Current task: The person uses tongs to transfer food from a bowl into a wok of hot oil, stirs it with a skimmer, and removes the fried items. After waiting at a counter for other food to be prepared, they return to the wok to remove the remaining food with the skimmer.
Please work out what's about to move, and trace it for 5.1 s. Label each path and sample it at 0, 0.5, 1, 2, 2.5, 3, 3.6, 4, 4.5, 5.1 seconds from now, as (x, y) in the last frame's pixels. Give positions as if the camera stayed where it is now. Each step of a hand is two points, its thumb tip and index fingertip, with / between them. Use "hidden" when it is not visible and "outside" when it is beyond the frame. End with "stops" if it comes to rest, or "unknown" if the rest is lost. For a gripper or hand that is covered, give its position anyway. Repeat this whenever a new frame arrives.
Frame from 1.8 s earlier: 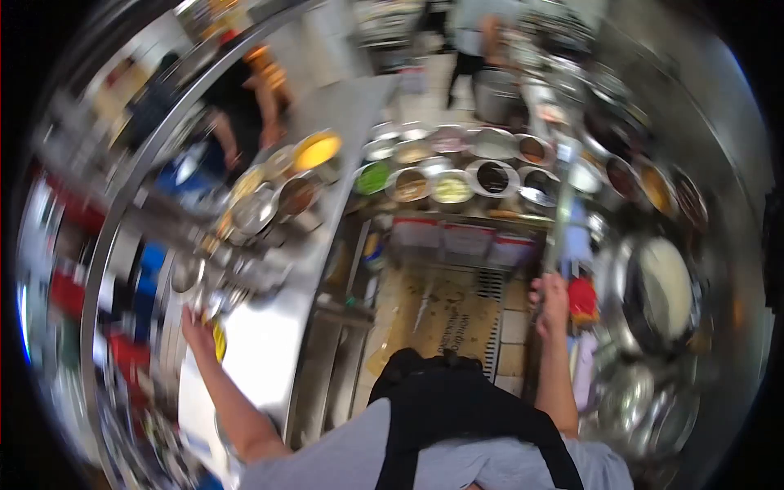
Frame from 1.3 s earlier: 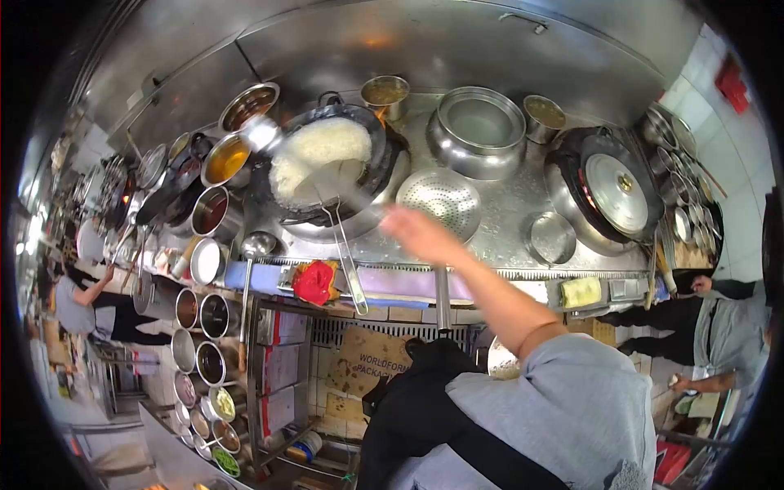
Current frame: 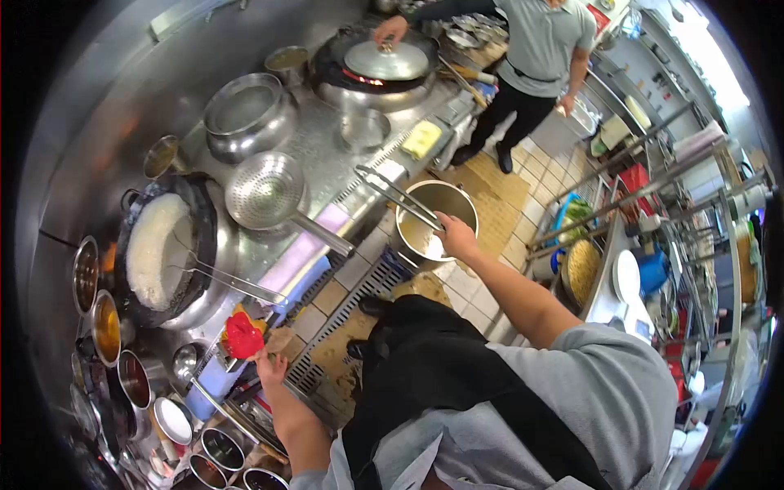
metal tongs: (398, 197) (419, 267) (388, 244) stops
wire mesh skimmer: (184, 255) (184, 255) (184, 255) (184, 255) (184, 255) (184, 255) (181, 263) (172, 270) (177, 273) (184, 260)
tan cloth: (281, 339) (284, 370) (274, 343) stops
left hand: (264, 347)/(261, 348) (330, 413)/(327, 413) (369, 432)/(365, 429) (420, 458)/(418, 456) (393, 442)/(388, 439) (401, 426)/(401, 422) (389, 429)/(388, 426) (383, 433)/(383, 431) (376, 434)/(375, 431) (368, 421)/(369, 419)
right hand: (439, 232)/(439, 213) (448, 279)/(455, 271) (359, 248)/(357, 245) (247, 237)/(237, 229) (260, 241)/(263, 244) (270, 252)/(275, 247) (247, 302)/(230, 285) (208, 266)/(204, 262) (236, 279)/(228, 275) (293, 270)/(288, 282)

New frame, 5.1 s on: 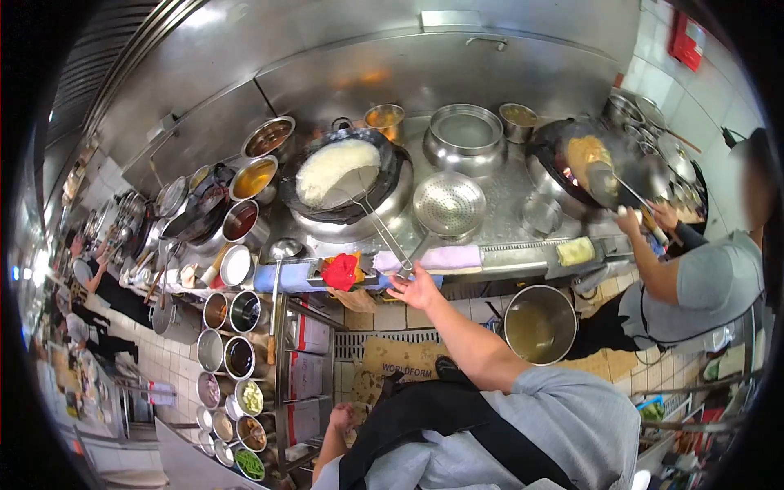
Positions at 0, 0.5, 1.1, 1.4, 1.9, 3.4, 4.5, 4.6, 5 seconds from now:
wire mesh skimmer: (354, 191) (354, 191) (343, 161) (353, 150) (350, 155) (280, 164) (480, 151) (480, 165) (471, 175)
perforated steel strainer ladle: (448, 206) (448, 206) (440, 203) (299, 185) (287, 175) (293, 182) (448, 200) stops
left hand: (351, 403)/(353, 403) (415, 313)/(426, 318) (430, 280)/(439, 276) (301, 250)/(305, 255) (310, 200)/(312, 201) (285, 209)/(283, 214) (444, 234)/(451, 235) (451, 238)/(456, 239) (454, 248)/(460, 255)
right hand: (415, 262)/(404, 266) (424, 250)/(433, 232) (382, 134)/(382, 135) (417, 115)/(411, 121) (407, 171)/(409, 174) (316, 231)/(318, 217) (497, 244)/(498, 236) (496, 252)/(497, 244) (489, 257)/(491, 244)

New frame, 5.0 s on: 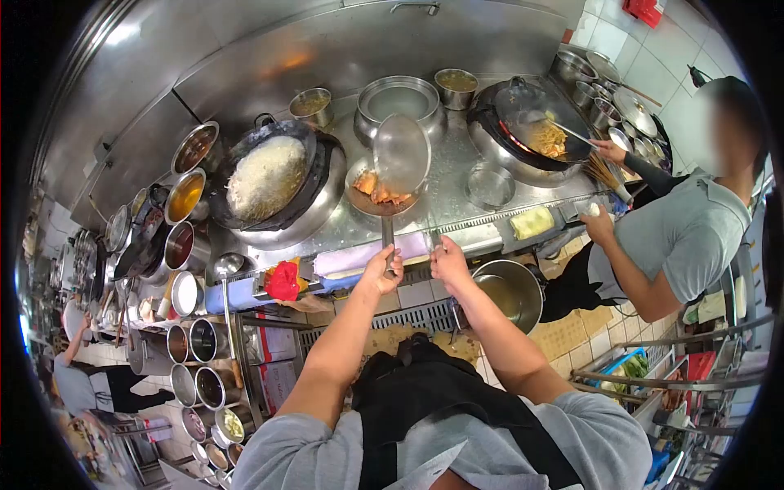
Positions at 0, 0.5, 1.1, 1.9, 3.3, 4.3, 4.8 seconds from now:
wire mesh skimmer: (403, 157) (379, 119) (320, 84) (284, 138) (272, 179) stops
perforated steel strainer ladle: (383, 187) (383, 186) (383, 186) (383, 186) (383, 186) (386, 186) (460, 282)
left hand: (394, 243)/(401, 249) (367, 325)/(367, 314) (364, 304)/(359, 295) (296, 369)/(300, 368) (351, 341)/(339, 327) (387, 249)/(392, 251) (348, 358)/(358, 354)
right hand: (433, 248)/(434, 232) (423, 211)/(422, 194) (351, 114)/(350, 107) (320, 156)/(321, 157) (386, 346)/(384, 337) (432, 408)/(434, 406) (397, 461)/(399, 457)

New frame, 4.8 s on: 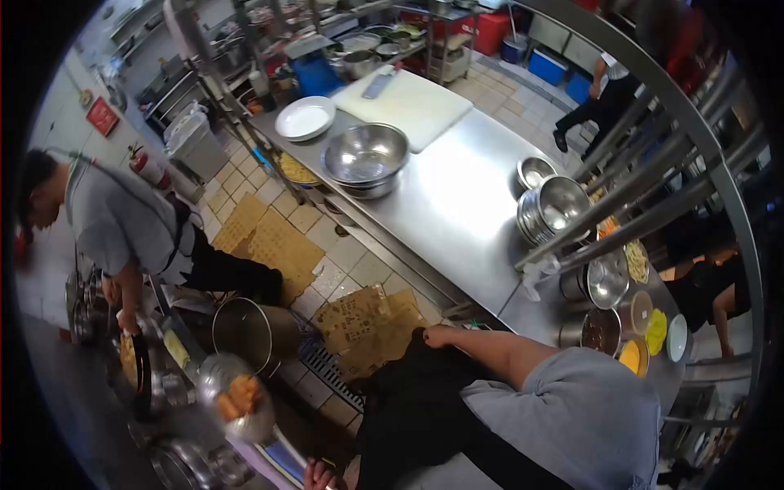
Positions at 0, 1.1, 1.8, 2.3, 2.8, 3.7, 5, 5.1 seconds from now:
perforated steel strainer ladle: (235, 397) (259, 104) (222, 451) (227, 479) (216, 474) stops
left hand: (312, 470)/(311, 461) (325, 243)/(314, 237) outside (243, 474)/(246, 477) (287, 443)/(297, 441) (465, 434)/(468, 430) (468, 456)/(469, 454) (462, 465)/(464, 463)
right hand: (424, 339)/(423, 337) (468, 354)/(468, 355) (388, 351)/(389, 351) (329, 377)/(330, 378) (339, 327)/(339, 325) outside outside outside

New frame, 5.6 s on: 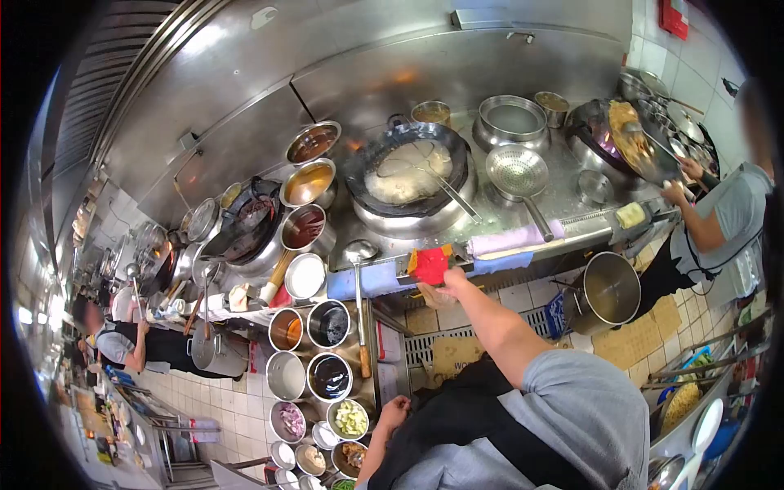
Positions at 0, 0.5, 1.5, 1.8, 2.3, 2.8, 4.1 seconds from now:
wire mesh skimmer: (416, 164) (416, 164) (424, 123) (433, 135) (401, 175) (425, 138) (456, 108)
left hand: (409, 400)/(407, 399) (414, 394)/(417, 396) (458, 437)/(459, 440) (462, 454)/(464, 456) (441, 436)/(443, 438) (460, 440)/(461, 442) (440, 440)/(439, 439)
right hand: (438, 265)/(439, 262) (490, 339)/(487, 338) (476, 148)/(475, 150) (481, 163)/(481, 167) (446, 191)/(444, 193) (476, 168)/(474, 166) (514, 166)/(508, 162)

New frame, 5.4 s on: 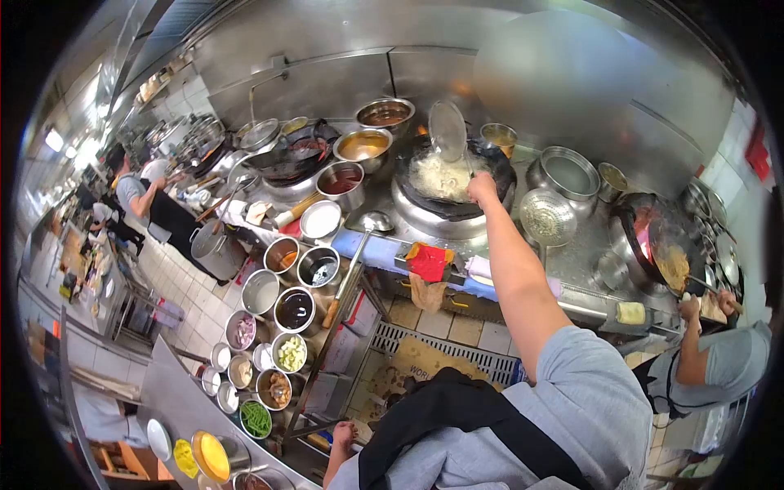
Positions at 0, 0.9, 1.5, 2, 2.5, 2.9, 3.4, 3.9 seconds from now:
wire mesh skimmer: (448, 132) (451, 164) (467, 147) (436, 125) (448, 144) (459, 150) (433, 169) (438, 158)
left hand: (354, 419)/(353, 419) (351, 403)/(351, 403) (367, 425)/(367, 427) (364, 405)/(364, 406) (369, 421)/(369, 422) (368, 413)/(369, 415) (352, 394)/(354, 396) (351, 400)/(352, 403)
right hand: (467, 185)/(466, 187) (484, 214)/(483, 208) (514, 194)/(512, 189) (475, 162)/(475, 159) (492, 160)/(490, 158) (527, 173)/(523, 167) (488, 215)/(486, 207) (478, 208)/(478, 200)

